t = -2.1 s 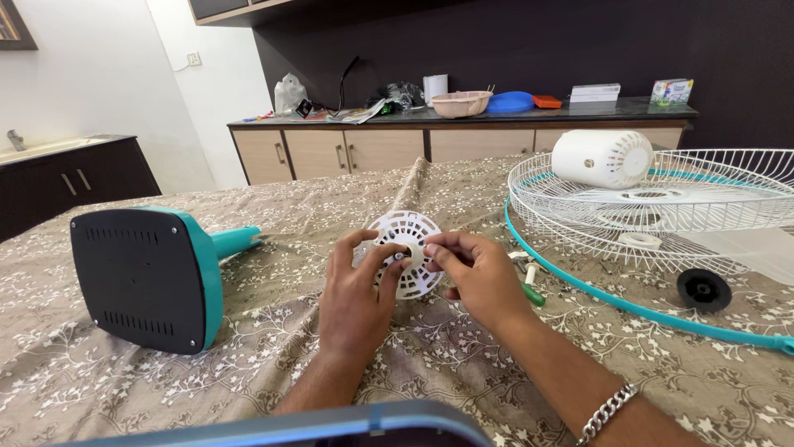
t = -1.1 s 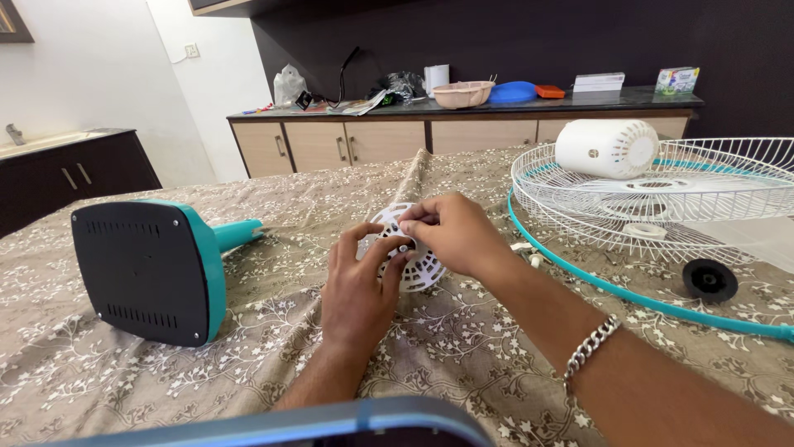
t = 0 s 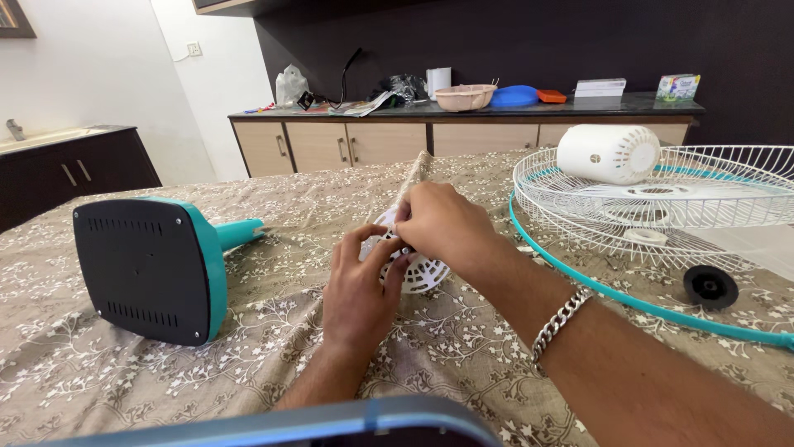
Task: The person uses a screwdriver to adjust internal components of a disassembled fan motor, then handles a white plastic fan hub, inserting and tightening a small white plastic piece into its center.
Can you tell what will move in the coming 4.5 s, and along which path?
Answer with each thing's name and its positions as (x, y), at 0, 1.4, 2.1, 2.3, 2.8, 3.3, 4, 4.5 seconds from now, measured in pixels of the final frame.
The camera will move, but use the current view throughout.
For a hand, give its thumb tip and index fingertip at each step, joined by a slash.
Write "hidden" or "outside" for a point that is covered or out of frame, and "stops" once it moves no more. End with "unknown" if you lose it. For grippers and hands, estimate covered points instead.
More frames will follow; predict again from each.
green screwdriver: (539, 288) (539, 288) (539, 288) (527, 282) (455, 172) (456, 213) (486, 226) (474, 227)
right hand: (402, 228)/(406, 224) (405, 232)/(407, 227) (505, 258)/(536, 258) (521, 293)/(537, 281) (444, 172)/(442, 178) (413, 226)/(425, 203) (431, 240)/(436, 221) (419, 241)/(424, 221)

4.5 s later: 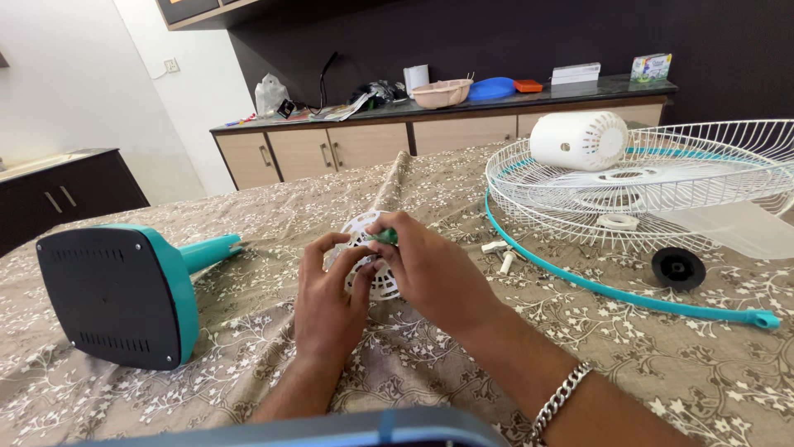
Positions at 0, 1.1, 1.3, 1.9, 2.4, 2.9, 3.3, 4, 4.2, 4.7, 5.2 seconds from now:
fan motor with white slotted cover: (371, 256) (360, 272) (352, 277) (362, 275) (373, 279) (363, 255) (364, 270) (373, 282) (360, 260) (370, 280) (351, 271)
left hand: (374, 267)/(369, 254) (370, 270)/(364, 243) (366, 270)/(361, 249) (368, 269)/(363, 248) (372, 269)/(364, 248) (370, 270)/(368, 250) (371, 267)/(362, 245) (369, 272)/(362, 243) (368, 273)/(365, 247) (370, 271)/(363, 251) (367, 267)/(360, 236)
right hand: (376, 246)/(380, 227) (327, 256)/(299, 236) (344, 264)/(315, 231) (336, 266)/(311, 240) (337, 257)/(317, 236) (344, 257)/(322, 215) (351, 258)/(323, 223) (330, 259)/(310, 242) (346, 264)/(323, 237) (336, 245)/(306, 224) (335, 254)/(305, 228)

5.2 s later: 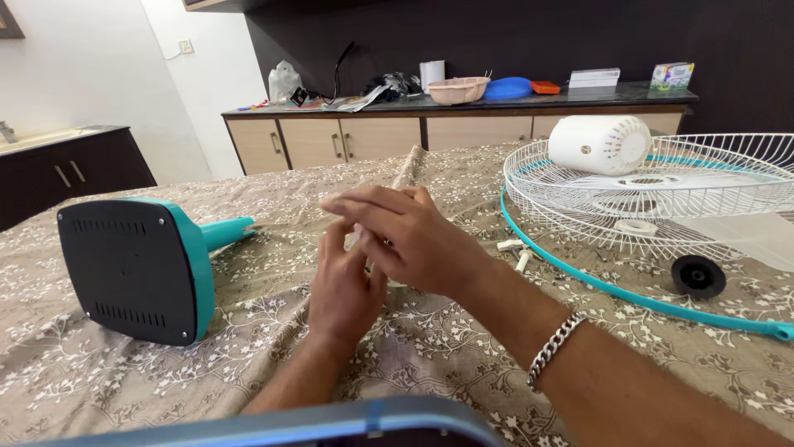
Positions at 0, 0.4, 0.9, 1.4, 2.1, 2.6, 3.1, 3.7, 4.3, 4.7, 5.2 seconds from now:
fan motor with white slotted cover: (370, 258) (387, 259) (392, 255) (394, 248) (398, 245) (397, 245) (397, 246) (397, 245) (394, 248) (391, 257) (392, 250)
green screwdriver: hidden hidden hidden (395, 203) (427, 188) (410, 201) (410, 202) (407, 203) (393, 213) (379, 221) (361, 230)
left hand: (386, 255)/(380, 224) (381, 240)/(374, 220) (389, 253)/(384, 235) (394, 261)/(387, 244) (391, 260)/(388, 249) (395, 256)/(392, 243) (396, 257)/(392, 246) (393, 257)/(392, 245) (393, 259)/(390, 245) (389, 259)/(384, 239) (381, 258)/(378, 243)
right hand: (358, 239)/(330, 211) (360, 229)/(336, 213) (361, 217)/(340, 195) (382, 221)/(375, 179) (418, 196)/(413, 183) (402, 214)/(401, 198) (401, 215)/(402, 198) (395, 216)/(398, 199) (387, 222)/(383, 197) (369, 241)/(336, 212) (367, 240)/(352, 218)

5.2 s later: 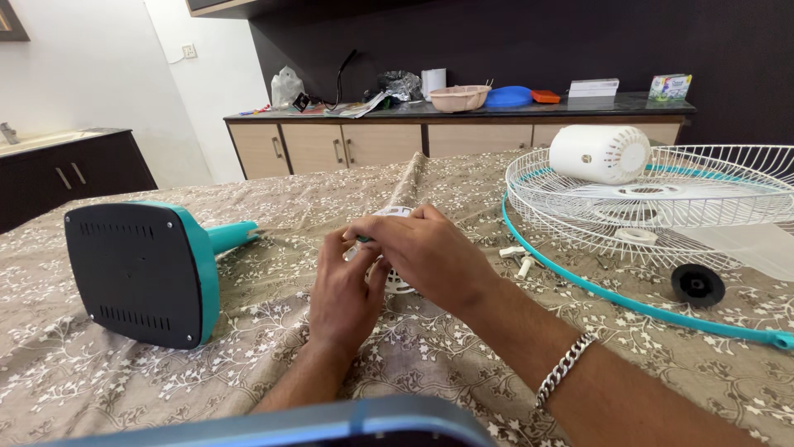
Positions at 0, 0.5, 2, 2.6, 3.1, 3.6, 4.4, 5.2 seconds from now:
fan motor with white slotted cover: (393, 258) (397, 255) (403, 248) stops
green screwdriver: (363, 238) (474, 173) (450, 266) (455, 263) (456, 262) (487, 273) (468, 280) (468, 280)
left hand: (383, 265)/(380, 251) (391, 267)/(389, 258) (412, 299)/(358, 229) (385, 298)/(356, 227) (374, 297)/(357, 239) (376, 290)/(357, 232) stops
right hand: (369, 247)/(355, 226) (454, 173)/(447, 166) (433, 262)/(428, 267) (434, 258)/(432, 260) (436, 257)/(434, 259) (475, 265)/(469, 255) (525, 260)/(525, 255) (559, 297)/(564, 286)

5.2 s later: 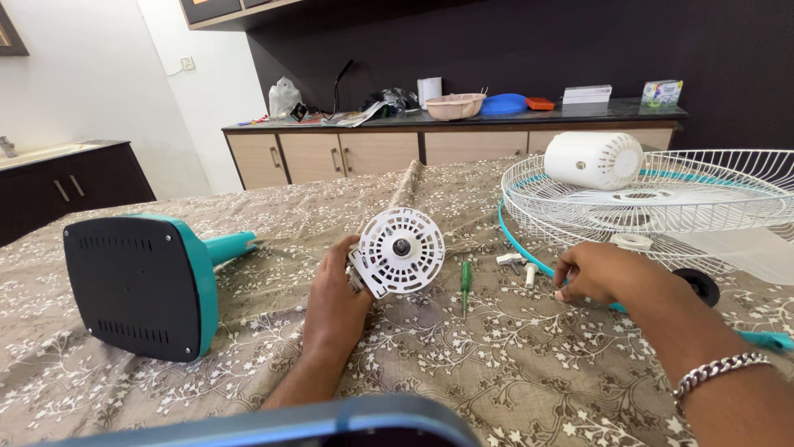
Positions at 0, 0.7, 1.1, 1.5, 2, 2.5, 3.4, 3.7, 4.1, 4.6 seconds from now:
small metal screw: hidden hidden hidden (504, 241) (443, 243) (416, 263) hidden hidden hidden hidden
left hand: (375, 293)/(355, 239) (379, 291)/(354, 238) (377, 292)/(354, 239) (380, 291)/(353, 241) (379, 287)/(348, 238) (379, 286)/(349, 237) (383, 287)/(346, 235) (382, 287)/(347, 235) (382, 285)/(344, 234) (376, 287)/(340, 233)
right hand: (557, 300)/(562, 290) (549, 300)/(565, 299) (551, 294)/(565, 296) (492, 251)/(490, 256) (454, 245)/(443, 244) (422, 265)/(418, 270) (414, 262)/(418, 259) (416, 262)/(418, 260) (414, 269)/(416, 262) (412, 265)/(417, 253)

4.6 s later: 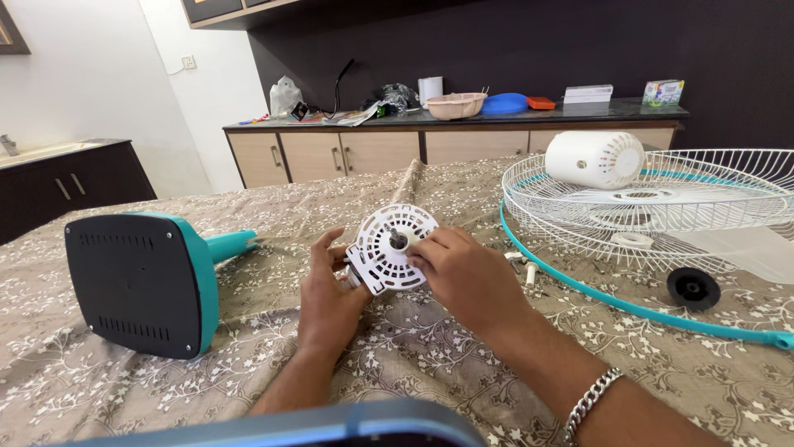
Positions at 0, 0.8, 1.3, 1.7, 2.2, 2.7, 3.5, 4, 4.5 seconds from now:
green screwdriver: (467, 277) (467, 277) (467, 277) (467, 277) (467, 277) (453, 276) (451, 242) (445, 247) (413, 247)
left hand: (376, 284)/(340, 230) (377, 283)/(340, 229) (374, 282)/(364, 236) (391, 289)/(368, 223) (407, 297)/(362, 229) (410, 298)/(363, 226) (412, 301)/(367, 230) (415, 304)/(367, 231) (418, 305)/(372, 231)
right hand: (412, 263)/(416, 251) (437, 256)/(441, 241) (423, 280)/(446, 220) (430, 279)/(426, 231) (444, 255)/(443, 237) (458, 290)/(459, 274) (432, 258)/(445, 246) (428, 266)/(440, 246) (399, 272)/(401, 228)

